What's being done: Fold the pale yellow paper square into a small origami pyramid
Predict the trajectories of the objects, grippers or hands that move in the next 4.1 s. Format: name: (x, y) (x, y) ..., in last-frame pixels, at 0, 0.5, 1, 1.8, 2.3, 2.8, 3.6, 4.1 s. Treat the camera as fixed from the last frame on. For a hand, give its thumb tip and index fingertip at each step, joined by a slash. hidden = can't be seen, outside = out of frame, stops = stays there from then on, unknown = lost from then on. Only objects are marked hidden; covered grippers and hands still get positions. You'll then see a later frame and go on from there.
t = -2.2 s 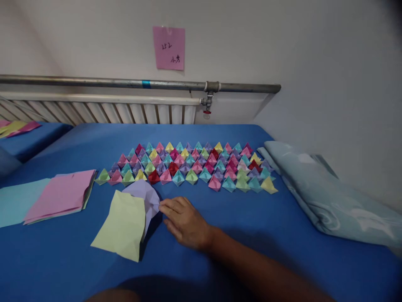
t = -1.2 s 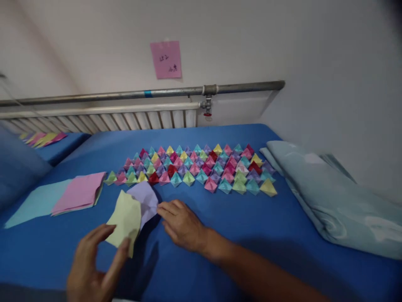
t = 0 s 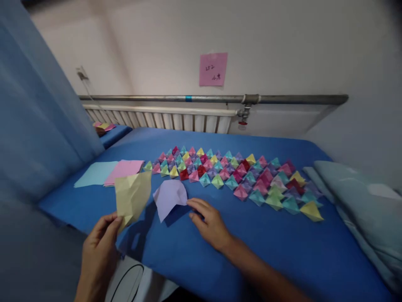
pale yellow paper square: (133, 196) (111, 233) (199, 267) (217, 244) (216, 252) (212, 263) (209, 245) (215, 253)
lavender paper sheet: (170, 197) (148, 222) stops
left hand: (121, 215)/(121, 216) (76, 245)/(88, 238) (177, 234)/(173, 241) (210, 300)/(217, 252) (195, 274)/(207, 266) (190, 283)/(198, 266) (189, 249)/(197, 235) (211, 267)/(216, 267)
right hand: (192, 213)/(183, 203) (177, 227)/(168, 208) (230, 257)/(221, 215) (240, 254)/(233, 236) outside/(225, 261) (243, 285)/(229, 269) (233, 251)/(227, 228) (233, 266)/(224, 242)

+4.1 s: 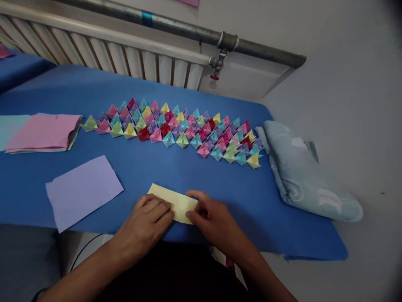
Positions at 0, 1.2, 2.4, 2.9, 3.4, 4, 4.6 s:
pale yellow paper square: (176, 204) (167, 195) (166, 194) (173, 200) (175, 216) (182, 215) (183, 214)
left hand: (170, 217)/(176, 215) (168, 208)/(167, 209) (167, 214)/(172, 205) (160, 212)/(172, 207) (161, 209)/(157, 218) (169, 218)/(178, 214) (173, 228)/(176, 216)
right hand: (191, 211)/(185, 193) (193, 201)/(192, 205) (193, 205)/(195, 211) (193, 211)/(185, 197) (180, 196)/(179, 199) (186, 188)/(180, 180) (202, 214)/(197, 210)

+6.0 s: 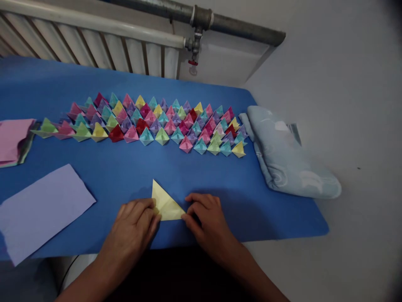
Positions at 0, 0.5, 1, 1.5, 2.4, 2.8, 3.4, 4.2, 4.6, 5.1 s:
pale yellow paper square: (165, 205) (164, 205) (165, 206) (163, 206) (147, 228) (149, 230) (152, 231) (155, 231) (156, 227) (158, 221)
left hand: (158, 215)/(157, 215) (149, 216)/(158, 207) (157, 226)/(166, 216) (148, 220)/(158, 213) (135, 218)/(138, 220) (139, 218)/(142, 220) (147, 237)/(151, 224) (151, 231)/(151, 227) (152, 230)/(151, 226) (152, 232)/(151, 220)
right hand: (186, 213)/(188, 218) (187, 212)/(187, 216) (187, 219)/(177, 206) (182, 215)/(182, 209) (166, 224)/(148, 231) (164, 220)/(150, 226) (165, 220)/(151, 224) (165, 222)/(154, 226) (167, 222)/(157, 232) (164, 220)/(154, 222)

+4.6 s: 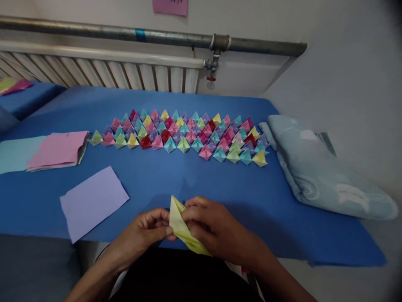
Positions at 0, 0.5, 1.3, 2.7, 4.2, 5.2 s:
pale yellow paper square: (182, 226) (182, 220) (182, 205) (182, 198) (181, 206) (187, 206)
left hand: (178, 227)/(176, 225) (178, 229)/(176, 219) (176, 201)/(167, 196) (167, 193)/(173, 190) (178, 186)/(176, 195) (180, 217)/(186, 206)
right hand: (191, 223)/(182, 230) (187, 220)/(179, 221) (187, 202)/(179, 207) (194, 188)/(183, 187) (191, 209)/(186, 188) (199, 213)/(190, 206)

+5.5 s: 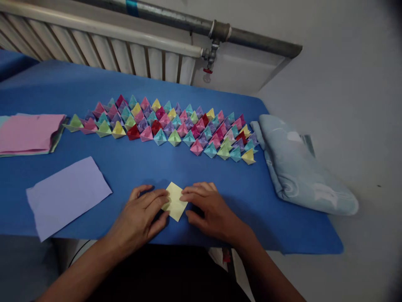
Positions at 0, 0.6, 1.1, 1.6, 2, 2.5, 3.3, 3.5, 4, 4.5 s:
left hand: (166, 209)/(170, 201) (167, 212)/(169, 200) (161, 202)/(162, 201) (162, 197)/(160, 200) (159, 196)/(168, 190) (158, 204)/(171, 201) (160, 205)/(167, 201) (159, 204)/(165, 201) (162, 198)/(163, 199) (164, 197)/(159, 197)
right hand: (189, 210)/(179, 201) (186, 203)/(180, 200) (186, 196)/(184, 198) (186, 192)/(187, 197) (187, 192)/(188, 193) (187, 198)/(174, 200) (176, 203)/(170, 203) (176, 201)/(171, 202) (174, 197)/(174, 201) (175, 195)/(176, 197)

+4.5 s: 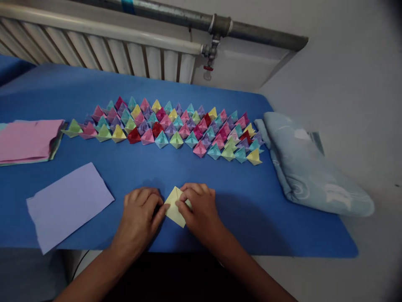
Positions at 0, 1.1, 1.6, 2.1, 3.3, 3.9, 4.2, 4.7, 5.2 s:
pale yellow paper square: (176, 206) (180, 207) (177, 195) (183, 194) (178, 211) (178, 206) (177, 205) (178, 205) (180, 204)
left hand: (168, 203)/(163, 203) (172, 196)/(180, 192) (174, 195)/(162, 199) (177, 199)/(168, 203) (166, 218)/(173, 214) (170, 208)/(165, 212) (170, 208)/(166, 212) (170, 206)/(166, 212) (174, 217)/(183, 213)
right hand: (180, 200)/(180, 202) (201, 189)/(199, 188) (208, 192)/(207, 188) (182, 197)/(177, 194) (193, 212)/(187, 215) (191, 205)/(192, 211) (190, 205)/(194, 211) (191, 203)/(193, 210) (190, 200)/(193, 208)

